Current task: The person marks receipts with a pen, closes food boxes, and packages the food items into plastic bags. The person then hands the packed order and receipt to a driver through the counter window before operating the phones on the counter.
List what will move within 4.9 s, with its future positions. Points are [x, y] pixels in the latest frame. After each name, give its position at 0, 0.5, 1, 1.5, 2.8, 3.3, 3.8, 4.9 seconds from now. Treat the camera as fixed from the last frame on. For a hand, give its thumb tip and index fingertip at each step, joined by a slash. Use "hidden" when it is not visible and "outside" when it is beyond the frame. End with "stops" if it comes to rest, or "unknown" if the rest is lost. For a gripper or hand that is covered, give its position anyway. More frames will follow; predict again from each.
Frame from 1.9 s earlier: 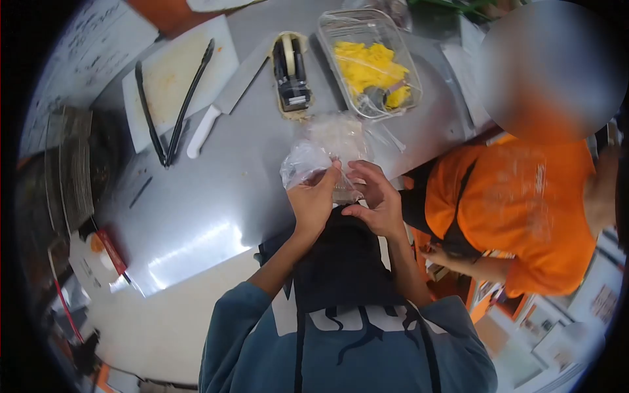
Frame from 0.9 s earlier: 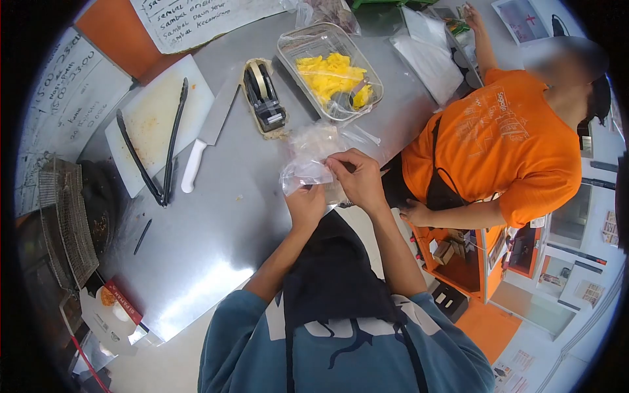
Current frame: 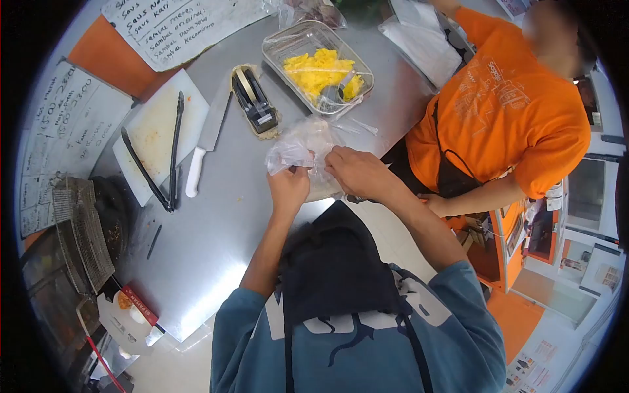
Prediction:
white paper receipt: hidden hidden hidden hidden hidden [551, 99] [551, 99] [583, 129]
left hand: [304, 156]/[306, 152] [309, 152]/[306, 149] [310, 159]/[308, 153] [308, 162]/[306, 148] [259, 121]/[253, 110] [249, 133]/[236, 112] [490, 116]/[481, 98] [440, 129]/[430, 122]
right hand: [332, 170]/[335, 165] [328, 182]/[332, 178] [331, 161]/[339, 172] [335, 157]/[336, 166] [276, 123]/[283, 120] [332, 91]/[333, 88] [546, 137]/[554, 127] [548, 91]/[559, 87]

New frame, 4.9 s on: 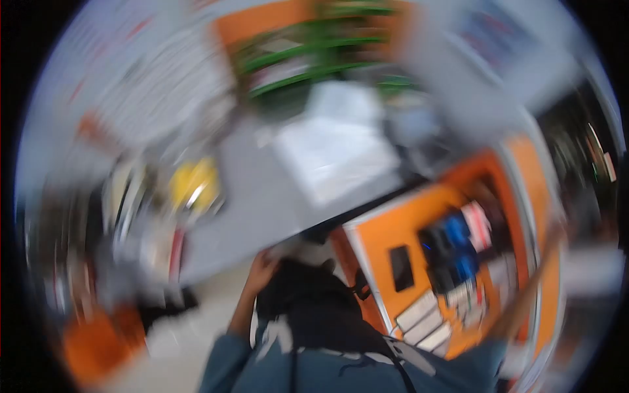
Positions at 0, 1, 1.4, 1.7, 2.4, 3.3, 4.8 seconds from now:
white paper receipt: [588, 265] [152, 270] [150, 271] [153, 269] [157, 266] [154, 267] [151, 264]
left hand: [276, 260]/[273, 249] [139, 267]/[143, 268] [138, 265]/[139, 263] [138, 264]/[139, 262] [146, 263]/[142, 262] [143, 267]/[133, 259] [146, 267]/[139, 259]
right hand: [533, 200]/[557, 188] [146, 265]/[150, 262] [145, 272]/[150, 269] [145, 262]/[152, 258] [155, 254]/[163, 245] [148, 204]/[152, 203] [146, 258]/[148, 256]

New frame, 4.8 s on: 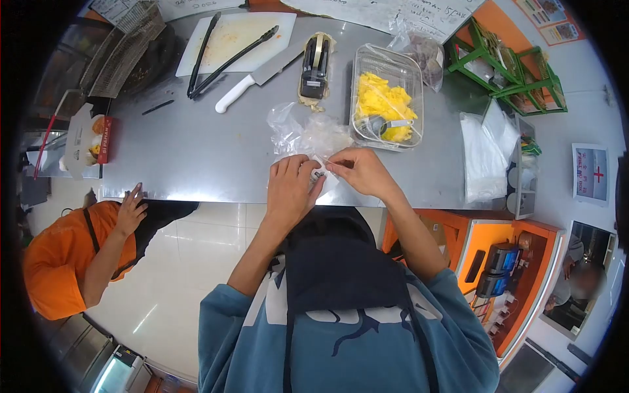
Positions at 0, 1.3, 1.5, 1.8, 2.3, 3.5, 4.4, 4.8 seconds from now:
clear plastic bag with red food box: [314, 140] [356, 192] [492, 242] [568, 309] [555, 309] hidden hidden hidden
white paper receipt: [316, 175] [349, 228] [472, 248] [583, 302] [545, 323] hidden hidden hidden
thin clear plastic strip: [381, 176] [381, 176] [381, 176] [381, 176] [381, 176] [381, 176] [377, 165] [392, 170]
left hand: [321, 180]/[318, 164] [308, 192]/[305, 161] [461, 189]/[461, 174] [553, 248]/[549, 253] [474, 216]/[468, 212] [398, 251]/[400, 254] [279, 299]/[289, 299] [375, 158]/[359, 161]
right hand: [331, 168]/[330, 165] [392, 209]/[401, 203] [524, 256]/[529, 252] [591, 324]/[583, 318] [572, 318]/[565, 318] [573, 303]/[575, 295] [381, 171]/[382, 168] [393, 178]/[394, 172]

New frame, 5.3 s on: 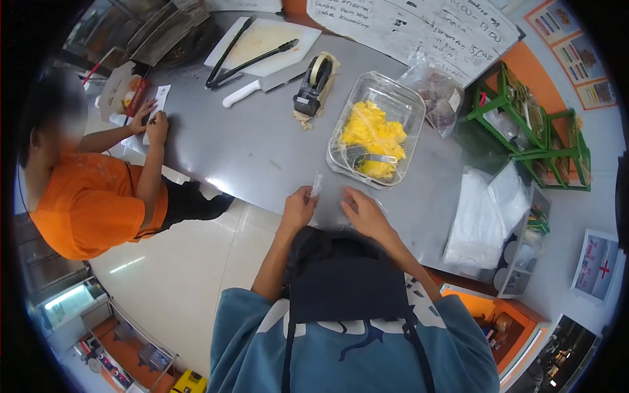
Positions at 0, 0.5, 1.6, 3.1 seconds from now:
thin clear plastic strip: [377, 204] [331, 203] hidden [425, 216]
thin clear plastic strip: [316, 186] [329, 202] hidden [414, 204]
left hand: [316, 196]/[313, 194] [332, 207]/[336, 199] [394, 242]/[385, 238] [418, 217]/[421, 208]
right hand: [343, 205]/[345, 192] [332, 193]/[324, 189] [397, 226]/[390, 230] [467, 372]/[468, 370]

